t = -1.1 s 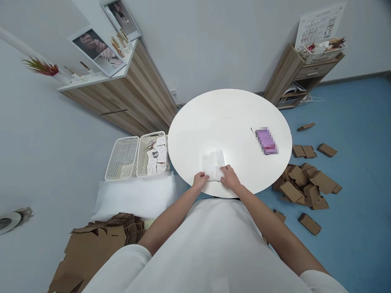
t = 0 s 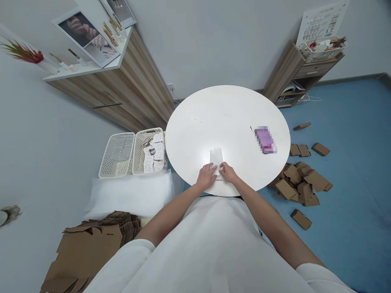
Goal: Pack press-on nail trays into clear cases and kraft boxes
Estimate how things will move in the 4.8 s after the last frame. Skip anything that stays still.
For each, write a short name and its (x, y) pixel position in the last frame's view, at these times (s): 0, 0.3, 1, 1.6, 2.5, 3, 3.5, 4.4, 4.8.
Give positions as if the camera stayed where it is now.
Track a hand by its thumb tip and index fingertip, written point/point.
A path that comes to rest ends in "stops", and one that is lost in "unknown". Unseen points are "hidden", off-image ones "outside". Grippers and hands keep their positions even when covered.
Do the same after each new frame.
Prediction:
white foam-wrapped nail case: (216, 166) (217, 166) (217, 174) (219, 168) (217, 165) (217, 166) (201, 160) (176, 146) (175, 146)
left hand: (217, 176)/(217, 168) (220, 179)/(219, 167) (218, 186)/(217, 173) (212, 171)/(212, 170) (210, 171)/(208, 172) (212, 166)/(208, 170) (197, 163)/(194, 162) (179, 159)/(174, 149) (179, 159)/(172, 149)
right hand: (221, 171)/(220, 168) (221, 178)/(219, 167) (221, 183)/(219, 177) (223, 167)/(225, 166) (230, 169)/(228, 167) (224, 167)/(226, 167) (206, 163)/(208, 160) (182, 148)/(184, 146) (185, 150)/(188, 145)

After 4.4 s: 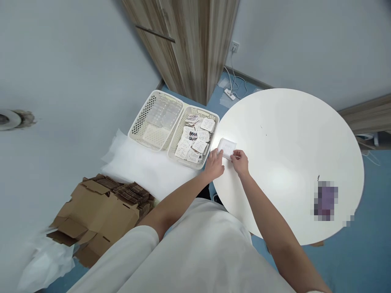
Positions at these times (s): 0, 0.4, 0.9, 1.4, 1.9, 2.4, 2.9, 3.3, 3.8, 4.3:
brown kraft mailer box: (97, 218) (97, 218) (97, 218) (97, 218) (97, 218) (102, 225) (83, 238) (72, 242) (137, 218) (261, 206)
left hand: (223, 166)/(223, 151) (224, 167)/(222, 151) (221, 206)/(219, 197) (196, 220)/(192, 209) (134, 230)/(126, 224) (127, 235)/(129, 226) (114, 241)/(123, 233) (111, 253)/(118, 238) (151, 240)/(128, 229) (220, 211)/(218, 201)
right hand: (232, 156)/(233, 152) (237, 163)/(240, 156) (250, 201)/(248, 193) (222, 205)/(219, 198) (153, 209)/(146, 200) (133, 201)/(130, 197) (127, 234)/(130, 223) (114, 237)/(120, 212) (179, 217)/(180, 194) (296, 222)/(295, 204)

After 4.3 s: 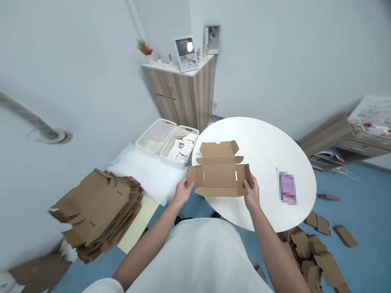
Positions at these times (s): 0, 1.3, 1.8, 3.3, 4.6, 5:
brown kraft mailer box: (219, 170) (240, 180) (241, 180) (238, 181) stops
left hand: (193, 183)/(193, 180) (222, 197)/(227, 191) (224, 194)/(233, 176) (222, 187)/(219, 183) (223, 196)/(219, 177) (224, 203)/(225, 177)
right hand: (245, 181)/(246, 173) (254, 181)/(251, 175) (254, 187)/(249, 181) (235, 203)/(239, 184) (234, 209)/(237, 186) (236, 208)/(240, 185)

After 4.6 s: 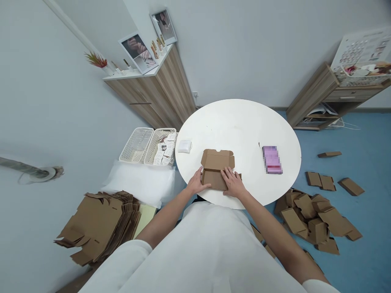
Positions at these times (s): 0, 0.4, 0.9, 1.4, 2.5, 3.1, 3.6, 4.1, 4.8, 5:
brown kraft mailer box: (218, 170) (218, 170) (221, 168) (222, 168) (223, 169) (225, 164) (226, 161) stops
left hand: (209, 185)/(202, 167) (211, 191)/(208, 166) (215, 190)/(211, 167) (216, 190)/(212, 167) (218, 191)/(210, 168) (212, 176)/(212, 173) (213, 175)/(211, 171) (190, 166)/(187, 164) (181, 148)/(183, 149) (184, 151)/(184, 152)
right hand: (224, 193)/(221, 171) (224, 192)/(224, 170) (240, 180)/(245, 173) (238, 181)/(239, 174) (234, 181)/(238, 178) (238, 179)/(238, 176) (238, 177)/(240, 174) (210, 169)/(214, 162) (189, 147)/(192, 147) (191, 150)/(194, 150)

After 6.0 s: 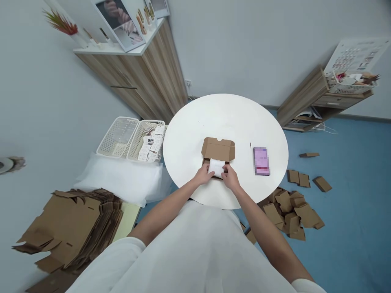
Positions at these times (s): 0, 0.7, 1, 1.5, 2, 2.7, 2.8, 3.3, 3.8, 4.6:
brown kraft mailer box: (218, 159) (218, 159) (217, 160) (217, 157) (215, 164) (214, 172) (214, 172) (214, 173) (216, 167) (217, 164)
left hand: (214, 173)/(211, 167) (210, 177)/(212, 176) (207, 164)/(206, 162) (197, 146)/(205, 152) (191, 152)/(204, 158) (204, 175)/(198, 167) (203, 175)/(198, 167) (201, 187)/(202, 172) (204, 169)/(205, 165) (203, 162)/(203, 160)
right hand: (223, 174)/(222, 169) (221, 177)/(217, 173) (227, 164)/(227, 158) (237, 150)/(229, 149) (241, 158)/(230, 157) (227, 177)/(230, 173) (228, 177)/(231, 173) (227, 190)/(228, 176) (231, 165)/(230, 169) (232, 164)/(230, 160)

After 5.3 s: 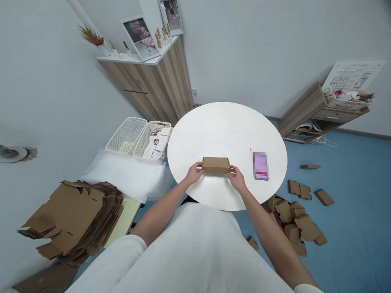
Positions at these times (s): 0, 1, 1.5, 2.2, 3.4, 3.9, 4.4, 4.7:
brown kraft mailer box: (216, 165) (212, 180) (227, 185) (342, 247) hidden hidden hidden hidden
left hand: (204, 171)/(204, 163) (199, 177)/(202, 172) (213, 180)/(216, 174) unknown
right hand: (229, 174)/(230, 166) (223, 187)/(226, 184) (235, 198)/(240, 193) (345, 268)/(353, 274) (205, 187)/(206, 184) (180, 173)/(180, 172) (162, 158)/(162, 154) (159, 154)/(160, 151)

